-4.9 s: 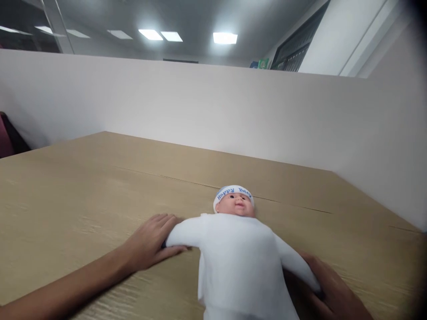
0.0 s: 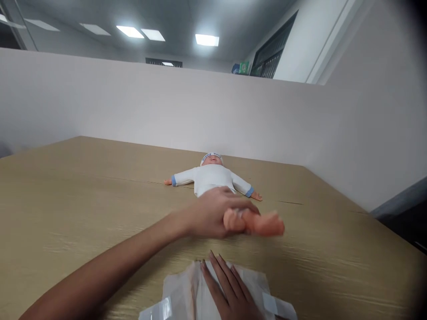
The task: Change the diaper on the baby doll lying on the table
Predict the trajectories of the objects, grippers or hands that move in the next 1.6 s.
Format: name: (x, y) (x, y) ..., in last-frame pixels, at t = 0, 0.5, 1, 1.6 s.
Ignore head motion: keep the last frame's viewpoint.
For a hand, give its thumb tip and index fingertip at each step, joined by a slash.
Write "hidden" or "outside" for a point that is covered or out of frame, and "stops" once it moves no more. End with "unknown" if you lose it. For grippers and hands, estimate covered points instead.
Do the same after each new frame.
baby doll in white outfit: (215, 186) (216, 174) (214, 178) (217, 195)
white diaper: (208, 300) hidden hidden (215, 244)
left hand: (248, 230)/(256, 216) (244, 181)/(245, 168) (246, 196)/(247, 180) (200, 240)/(214, 227)

